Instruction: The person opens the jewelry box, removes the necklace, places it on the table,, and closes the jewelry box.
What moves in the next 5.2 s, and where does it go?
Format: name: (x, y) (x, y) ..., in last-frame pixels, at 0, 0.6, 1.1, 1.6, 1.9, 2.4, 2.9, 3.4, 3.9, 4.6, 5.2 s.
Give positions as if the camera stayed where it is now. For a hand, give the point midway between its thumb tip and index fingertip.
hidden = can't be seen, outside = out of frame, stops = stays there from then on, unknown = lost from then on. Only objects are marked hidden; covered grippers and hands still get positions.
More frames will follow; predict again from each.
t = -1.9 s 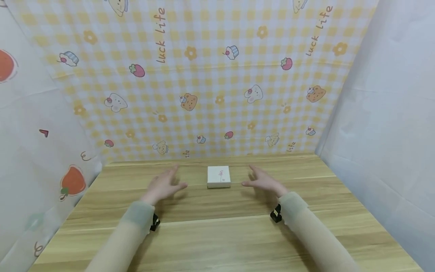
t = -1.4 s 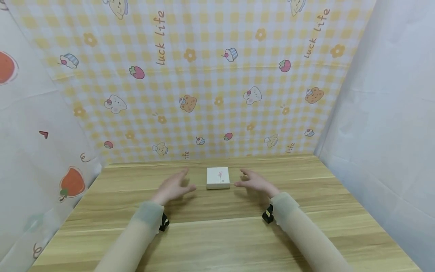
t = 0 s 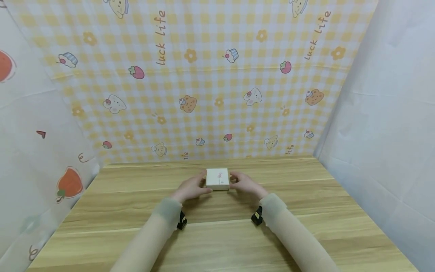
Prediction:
left hand: (206, 180) (208, 181) (207, 182) (206, 185) (207, 187) (207, 189) (205, 189) (207, 190) (209, 193) (209, 192) (209, 184)
right hand: (226, 180) (225, 181) (225, 182) (224, 185) (224, 187) (225, 186) (228, 185) (228, 187) (226, 189) (226, 183) (228, 177)

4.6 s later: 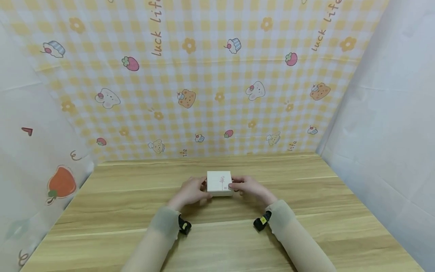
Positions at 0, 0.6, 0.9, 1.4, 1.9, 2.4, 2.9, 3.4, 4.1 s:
white jewelry box lid with pink print: (220, 181) (220, 176) (220, 173) (222, 172) (221, 173) stops
left hand: (209, 192) (209, 184) (209, 179) stops
right hand: (227, 182) (229, 176) (230, 173) (232, 172) (230, 173) (230, 173) (230, 172) (232, 165) (220, 165)

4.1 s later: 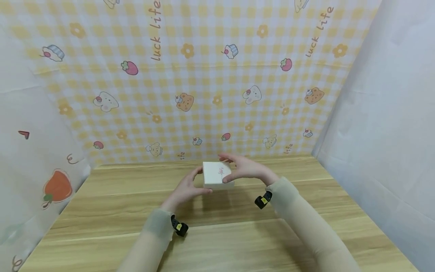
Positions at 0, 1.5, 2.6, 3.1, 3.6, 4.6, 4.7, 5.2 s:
white jewelry box lid with pink print: (216, 173) (213, 175) (213, 175) (214, 173) (215, 170) (224, 167) (227, 167) (237, 167)
right hand: (218, 167) (211, 174) (211, 174) (211, 173) (213, 170) (222, 167) (224, 167) (235, 167)

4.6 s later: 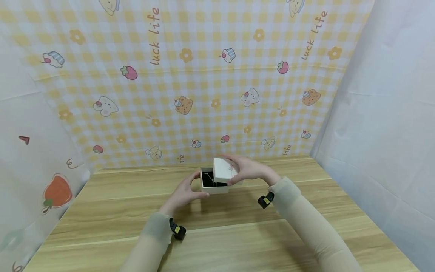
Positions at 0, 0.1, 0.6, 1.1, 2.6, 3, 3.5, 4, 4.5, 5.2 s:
white jewelry box lid with pink print: (224, 168) (226, 168) (236, 168) (245, 172) (249, 194) (249, 197) stops
right hand: (222, 169) (224, 168) (234, 168) (243, 172) (247, 195) (247, 197) (247, 198) (248, 198) (247, 193) (230, 183)

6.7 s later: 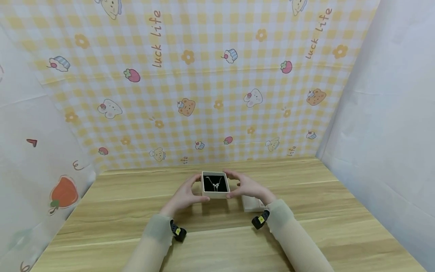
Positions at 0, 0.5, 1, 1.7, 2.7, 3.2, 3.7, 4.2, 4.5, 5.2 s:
white jewelry box base: (215, 186) (216, 186) (215, 187) (214, 188) (212, 194) (211, 199) (211, 201) stops
silver necklace on black pad: (215, 184) (216, 185) (215, 185) (214, 186) (212, 193) (211, 198) stops
left hand: (205, 188) (205, 188) (203, 188) (203, 189) (202, 193) (201, 199) (200, 201) (200, 202) (200, 202) (201, 191)
right hand: (222, 184) (222, 184) (222, 185) (221, 186) (218, 193) (217, 197) stops

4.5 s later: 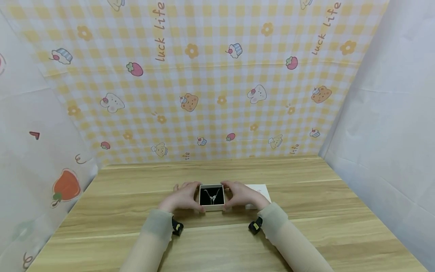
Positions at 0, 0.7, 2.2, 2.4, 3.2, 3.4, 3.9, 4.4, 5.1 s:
left hand: (202, 198) (203, 188) (204, 196) stops

